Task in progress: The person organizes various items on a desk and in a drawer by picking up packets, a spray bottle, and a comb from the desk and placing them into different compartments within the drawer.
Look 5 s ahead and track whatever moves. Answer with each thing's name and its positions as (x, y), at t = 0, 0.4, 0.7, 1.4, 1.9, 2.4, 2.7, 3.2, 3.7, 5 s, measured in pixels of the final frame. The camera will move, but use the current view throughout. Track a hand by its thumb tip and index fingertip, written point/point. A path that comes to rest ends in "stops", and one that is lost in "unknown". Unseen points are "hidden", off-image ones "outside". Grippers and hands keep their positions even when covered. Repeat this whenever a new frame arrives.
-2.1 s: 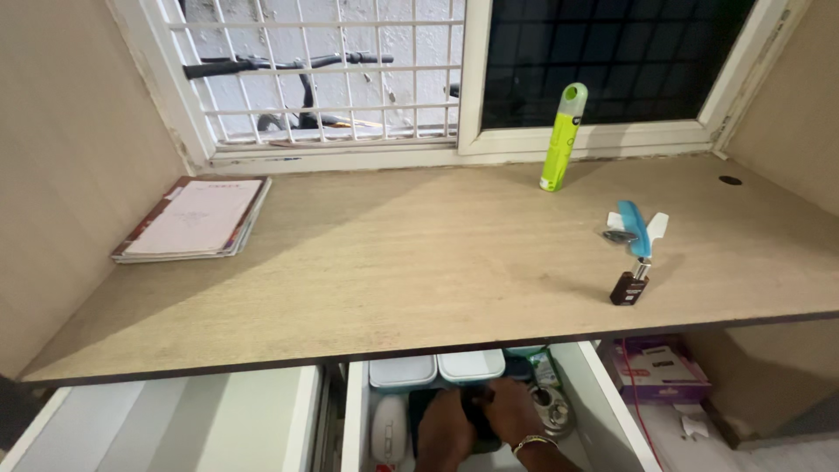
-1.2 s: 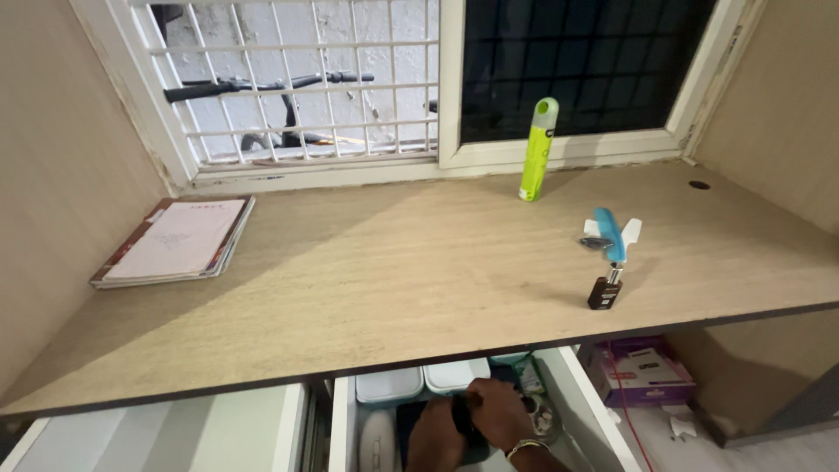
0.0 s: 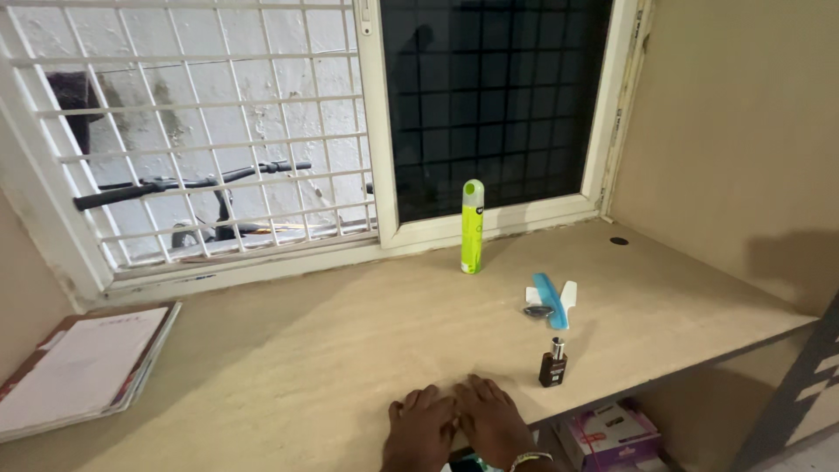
small clear packet with dark contents: (537, 311) (537, 311) (537, 311) (537, 311) (512, 314) (488, 317) (482, 337) (464, 378) (462, 402) outside
left hand: (450, 427)/(451, 406) (467, 391)/(457, 359) (471, 374)/(454, 343) (476, 361)/(451, 334) (472, 361)/(447, 333) (466, 363)/(448, 334) (457, 362)/(449, 334) (455, 375)/(456, 361) (447, 436)/(446, 399) (367, 468)/(367, 431)
right hand: (464, 417)/(460, 389) (478, 363)/(484, 338) (487, 341)/(502, 318) (486, 319)/(523, 307) (481, 320)/(501, 314) (489, 329)/(486, 319) (480, 342)/(486, 336) (472, 383)/(466, 372) (458, 409)/(456, 390) outside

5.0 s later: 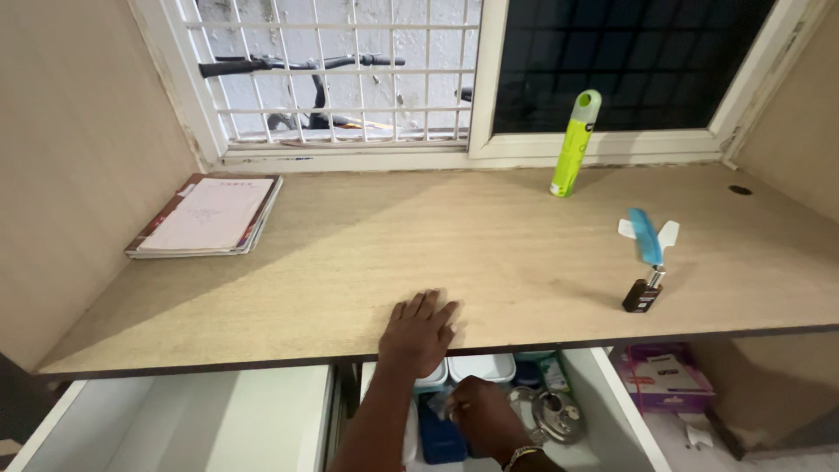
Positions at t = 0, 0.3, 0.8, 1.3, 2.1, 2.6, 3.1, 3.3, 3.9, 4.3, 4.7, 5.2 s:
left hand: (451, 329)/(452, 302) (451, 325)/(452, 299) (449, 326)/(452, 299) (458, 313)/(454, 286) (518, 280)/(517, 258) (531, 265)/(527, 245) (534, 250)/(536, 229) (535, 235)/(533, 216) (535, 217)/(530, 200) (537, 216)/(531, 201) (537, 216)/(530, 200) (538, 207)/(530, 193)
right hand: (454, 411)/(455, 408) (451, 418)/(452, 410) (442, 425)/(448, 416) (491, 317)/(491, 310) (533, 275)/(545, 254) (538, 256)/(554, 237) (542, 240)/(570, 211) (543, 227)/(574, 200) (548, 192)/(581, 179) (549, 184)/(582, 175) (549, 182)/(567, 179) (544, 190)/(558, 187)

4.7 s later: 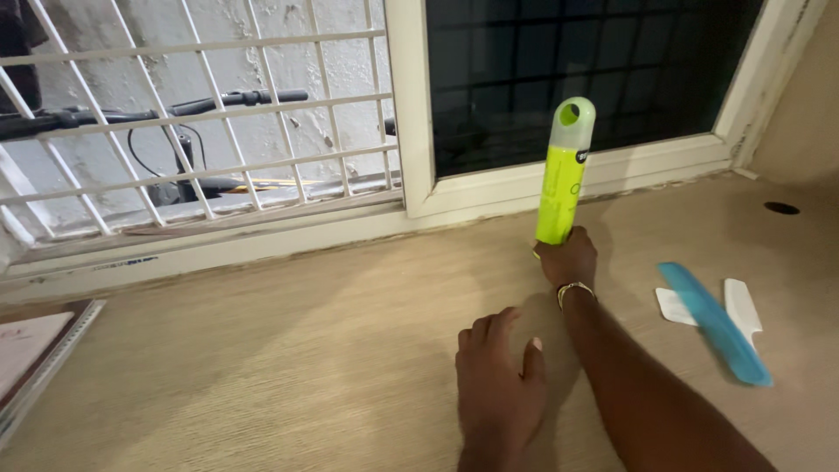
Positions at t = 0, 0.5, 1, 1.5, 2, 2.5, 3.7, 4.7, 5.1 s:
lime green spray can: (562, 177) (564, 201) (561, 242) (570, 320) (594, 381) (595, 421) hidden hidden hidden
left hand: (535, 346)/(516, 313) (534, 331)/(513, 300) (528, 326)/(498, 294) (585, 385)/(556, 333) (591, 427)/(572, 363) (585, 452)/(557, 381) outside unknown
right hand: (536, 243)/(561, 235) (533, 270)/(554, 257) (536, 317)/(545, 292) (545, 389)/(547, 351) (539, 462)/(557, 402) (545, 471)/(558, 422) outside outside outside

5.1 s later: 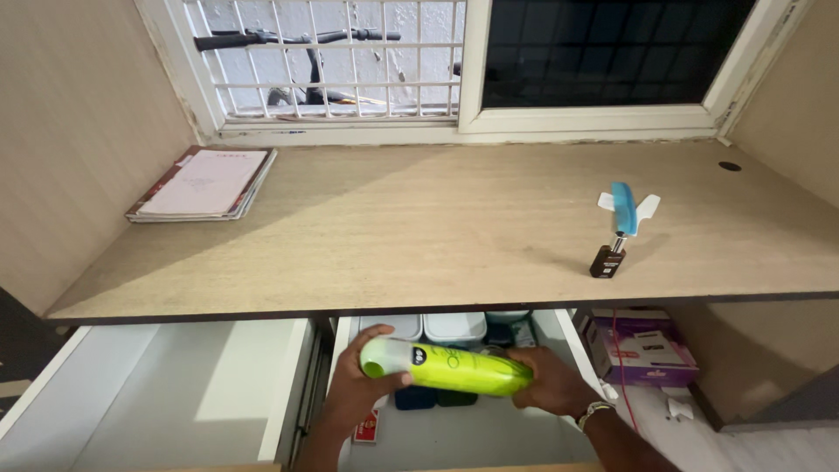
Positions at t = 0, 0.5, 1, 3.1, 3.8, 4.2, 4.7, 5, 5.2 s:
lime green spray can: (447, 367) (462, 419) (461, 449) hidden hidden hidden hidden hidden hidden
left hand: (412, 376)/(396, 329) (415, 449)/(420, 402) (401, 455)/(402, 447) unknown
right hand: (519, 403)/(506, 374) (533, 445)/(511, 413) (514, 465)/(499, 446) (510, 447)/(508, 438) (555, 318)/(555, 288) (579, 310)/(581, 279) (636, 291)/(631, 273) (648, 261)/(650, 249) (639, 242)/(647, 235)

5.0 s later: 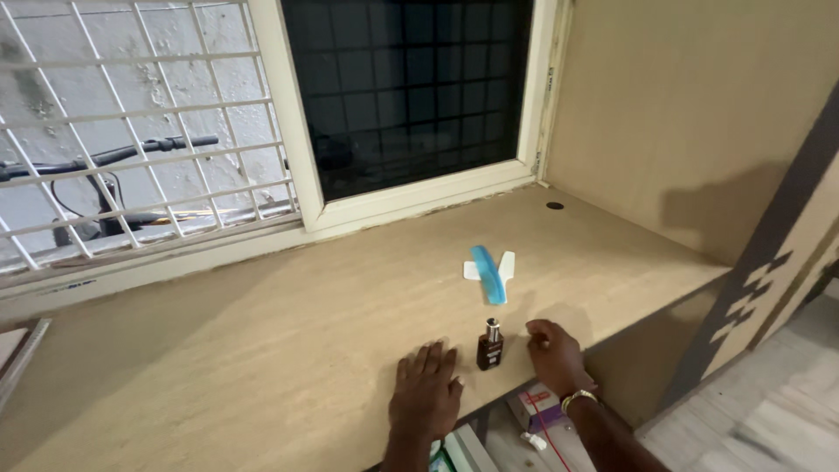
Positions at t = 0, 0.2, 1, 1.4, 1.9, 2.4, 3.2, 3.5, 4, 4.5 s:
blue comb: (488, 274) (488, 274) (484, 271) (487, 272) (488, 266) (515, 267) (565, 338) (547, 380) outside outside
left hand: (460, 382)/(451, 350) (459, 373)/(448, 342) (448, 352)/(441, 338) (447, 350)/(442, 338) (448, 348)/(444, 338) (447, 348)/(447, 338) (450, 436)/(440, 401) outside/(434, 444) outside outside
right hand: (533, 339)/(530, 324) (518, 316)/(522, 306) (481, 291)/(500, 295) (488, 294)/(503, 296) (501, 292)/(512, 300) (521, 308)/(527, 311) (539, 396)/(537, 389) (526, 450)/(515, 442) outside outside

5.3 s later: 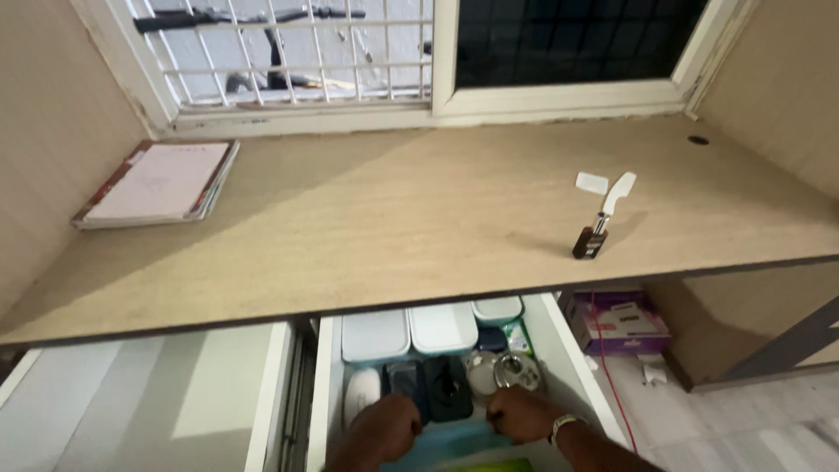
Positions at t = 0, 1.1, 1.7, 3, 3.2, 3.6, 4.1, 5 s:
blue comb: (452, 442) (459, 450) (470, 446) hidden hidden hidden hidden hidden
white comb with handle: (617, 191) (617, 191) (617, 191) (617, 191) (617, 191) (617, 191) (614, 200) (607, 178)
left hand: (407, 438)/(414, 435) (415, 446)/(424, 433) (467, 420)/(461, 419) (550, 241)/(560, 228) (558, 233)/(564, 221) (570, 221)/(577, 206) (574, 218)/(577, 207) (574, 216)/(576, 197)
right hand: (495, 424)/(492, 428) (504, 429)/(503, 434) (489, 400)/(493, 402) (619, 247)/(618, 232) (615, 238)/(619, 215) (600, 223)/(605, 200) (599, 213)/(620, 219) (616, 208)/(620, 212)

